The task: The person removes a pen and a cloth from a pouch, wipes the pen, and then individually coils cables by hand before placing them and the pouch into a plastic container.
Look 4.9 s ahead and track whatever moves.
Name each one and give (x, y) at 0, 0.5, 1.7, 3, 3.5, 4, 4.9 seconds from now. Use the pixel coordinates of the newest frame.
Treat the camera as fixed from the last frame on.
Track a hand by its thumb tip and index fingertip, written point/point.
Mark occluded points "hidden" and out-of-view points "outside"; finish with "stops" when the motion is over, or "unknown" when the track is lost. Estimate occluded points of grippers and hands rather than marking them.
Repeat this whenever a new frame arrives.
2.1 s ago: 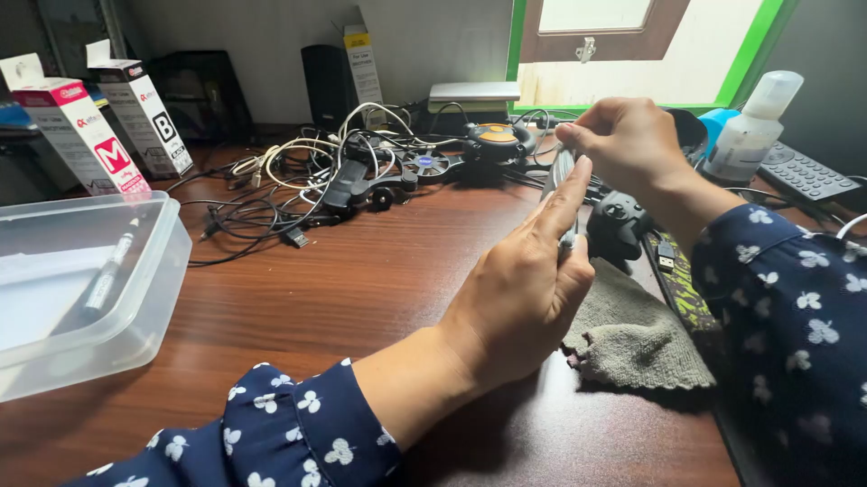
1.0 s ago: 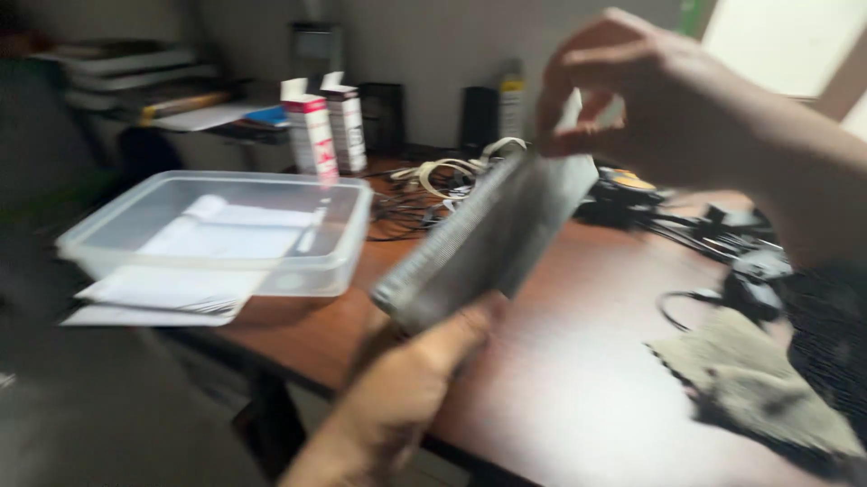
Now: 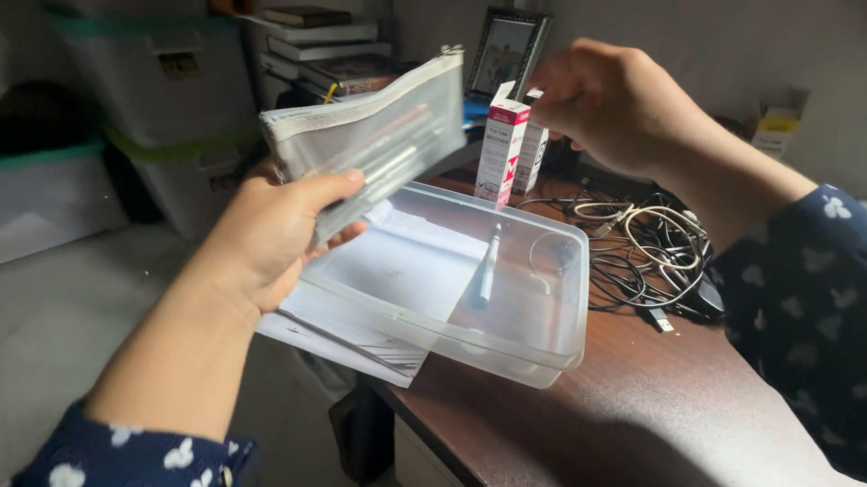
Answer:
translucent zip pouch: (373, 146) (701, 312) (722, 379) (769, 440) stops
black and white pen: (489, 265) (489, 265) (527, 179) outside outside outside outside
left hand: (355, 176)/(355, 157) (654, 375)/(675, 282) (759, 449)/(707, 377) outside (864, 329)/(852, 315) outside (844, 259)/(842, 305)
right hand: (537, 108)/(539, 81) (687, 138)/(662, 152) (552, 170)/(548, 162) outside outside outside outside

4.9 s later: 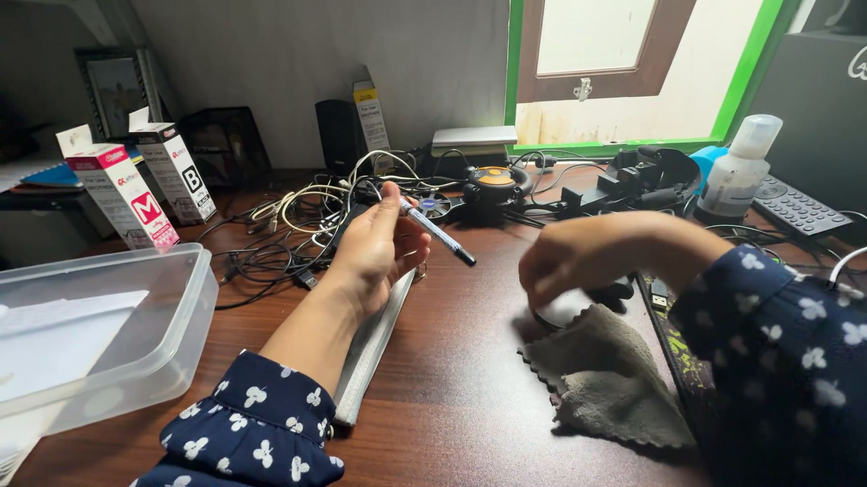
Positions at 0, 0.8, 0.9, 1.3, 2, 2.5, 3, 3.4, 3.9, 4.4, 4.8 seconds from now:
translucent zip pouch: (366, 345) (366, 345) (366, 345) (366, 345) (366, 345) (366, 345) (366, 345) (366, 345) (367, 341) (358, 316) (352, 357)
black and white pen: (427, 226) (457, 254) (452, 245) (435, 214) (442, 208) (477, 256) (457, 213) (503, 251) (441, 234) (408, 205) (400, 266)
grey and pink cloth: (603, 379) (495, 299) (495, 300) (495, 310) (506, 275) (500, 287) (504, 334) stops
left hand: (389, 184)/(414, 214) (443, 206)/(458, 227) (443, 205)/(456, 225) (427, 189)/(439, 207) (441, 211)/(450, 214) (485, 258)/(479, 251) (448, 224)/(452, 232) (402, 230)/(410, 229) (406, 250)/(412, 244) (368, 199)/(381, 200) (406, 275)/(374, 224)
right hand: (538, 313)/(542, 309) (492, 213)/(480, 222) (487, 222)/(474, 227) (459, 246)/(448, 273) (505, 193)/(477, 215) (502, 194)/(486, 224) (522, 188)/(529, 179) (482, 214)/(468, 223) (426, 261)/(434, 258) (402, 239)/(411, 226) (402, 327)/(407, 317)

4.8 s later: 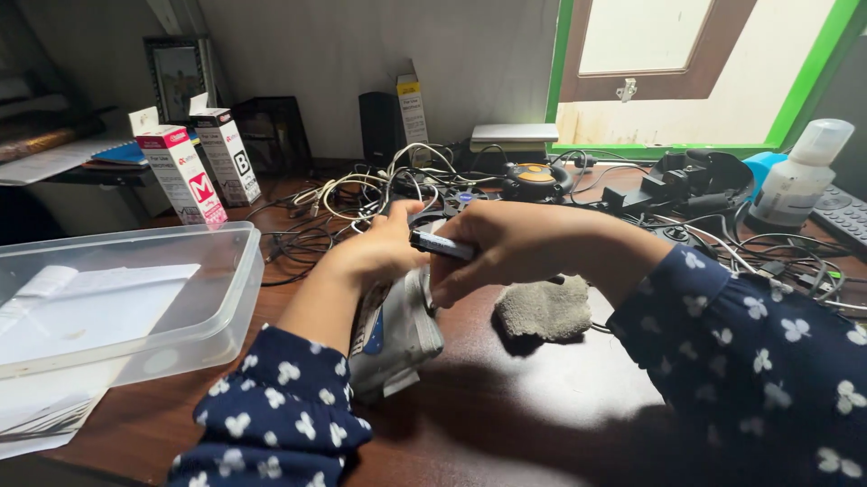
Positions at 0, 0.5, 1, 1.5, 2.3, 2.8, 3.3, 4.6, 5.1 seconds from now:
translucent zip pouch: (397, 325) (401, 304) (402, 306) (396, 310) (387, 314) (336, 383) (342, 347) (30, 100) (82, 122)
black and white pen: (444, 245) (435, 266) (447, 267) hidden hidden hidden hidden hidden hidden
left hand: (443, 259)/(414, 210) (418, 217)/(414, 229) (419, 213)/(416, 231) (420, 214)/(423, 238) (360, 398)/(366, 294) (371, 365)/(350, 303) (281, 377)/(295, 326) (21, 128)/(2, 119) (61, 153)/(47, 136)
right hand: (443, 302)/(447, 294) (451, 230)/(447, 230) (482, 295)/(477, 262) (421, 233)/(406, 257) (408, 379)/(401, 332) (375, 355)/(367, 324) (460, 244)/(450, 222) unknown

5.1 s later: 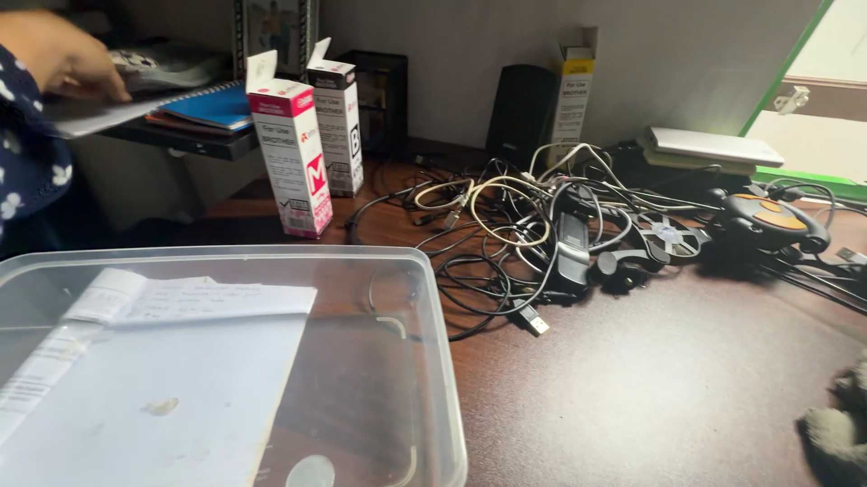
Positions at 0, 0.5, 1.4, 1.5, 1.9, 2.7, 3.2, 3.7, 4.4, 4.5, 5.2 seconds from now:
translucent zip pouch: (156, 65) (225, 106) stops
grey and pink cloth: (837, 440) outside outside stops
left hand: (122, 106)/(102, 79) (224, 72)/(222, 22) outside outside outside outside outside outside outside outside outside

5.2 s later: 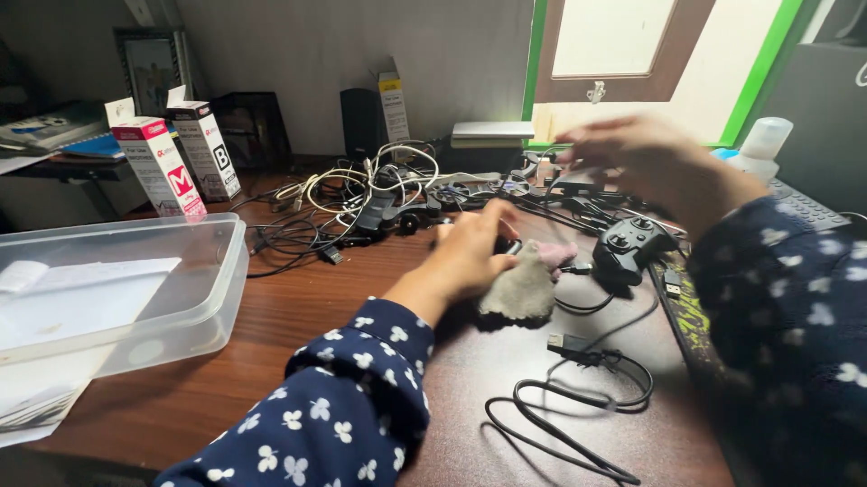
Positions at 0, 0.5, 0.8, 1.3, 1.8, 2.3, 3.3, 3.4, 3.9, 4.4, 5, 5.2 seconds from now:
black USB cable: (576, 399) (579, 381) (567, 343) (563, 306) (554, 251) (534, 280) (561, 372) (563, 374) (565, 351) (554, 329) (545, 318) (544, 323)
left hand: (520, 259)/(522, 219) (465, 176)/(493, 200) (495, 199)/(502, 191) (551, 212)/(559, 199) (532, 176)/(541, 174) (480, 187)/(489, 196) (495, 198)/(502, 211) (497, 197)/(507, 210) (443, 182)/(459, 203) (488, 183)/(479, 204) (529, 207)/(532, 238) (502, 199)/(512, 230)
right hand: (580, 136)/(564, 142) (580, 128)/(555, 129) (542, 261)/(530, 264) (572, 227)/(562, 219) (614, 237)/(617, 213) (560, 220)/(547, 217) (510, 233)/(504, 220) (504, 244)/(498, 231) (512, 286)/(513, 247) (534, 253)/(536, 243) (540, 211)/(531, 211) (528, 218)/(531, 213)

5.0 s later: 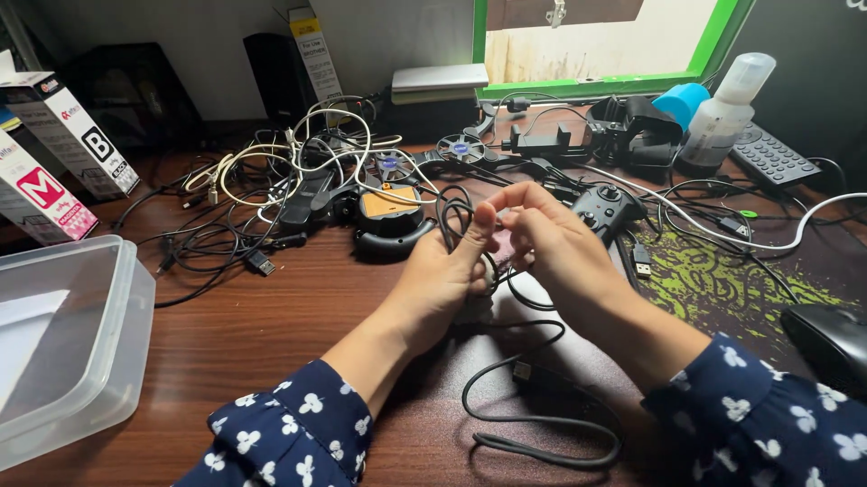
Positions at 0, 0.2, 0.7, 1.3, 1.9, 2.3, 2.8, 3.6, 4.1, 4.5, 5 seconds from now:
black USB cable: (512, 352) (511, 357) (459, 354) (520, 256) (465, 254) (503, 227) (484, 234) (479, 214) (451, 225) (470, 205) (474, 203)
left hand: (485, 212)/(493, 246) (454, 197)/(469, 234) (332, 180)/(366, 195) (517, 207)/(517, 221) (401, 149)/(426, 177) (454, 146)/(481, 187) (468, 163)/(493, 180) (503, 180)/(515, 199) (429, 160)/(447, 176) (460, 172)/(479, 179) (466, 163)/(497, 181)
right hand: (501, 212)/(491, 209) (486, 223)/(492, 209) (449, 332)/(445, 310) (564, 158)/(555, 149) (481, 230)/(487, 213) (563, 153)/(547, 186) (519, 193)/(521, 207) (524, 194)/(525, 186) (512, 250)/(492, 216) (522, 192)/(528, 169) (526, 197)/(531, 182)

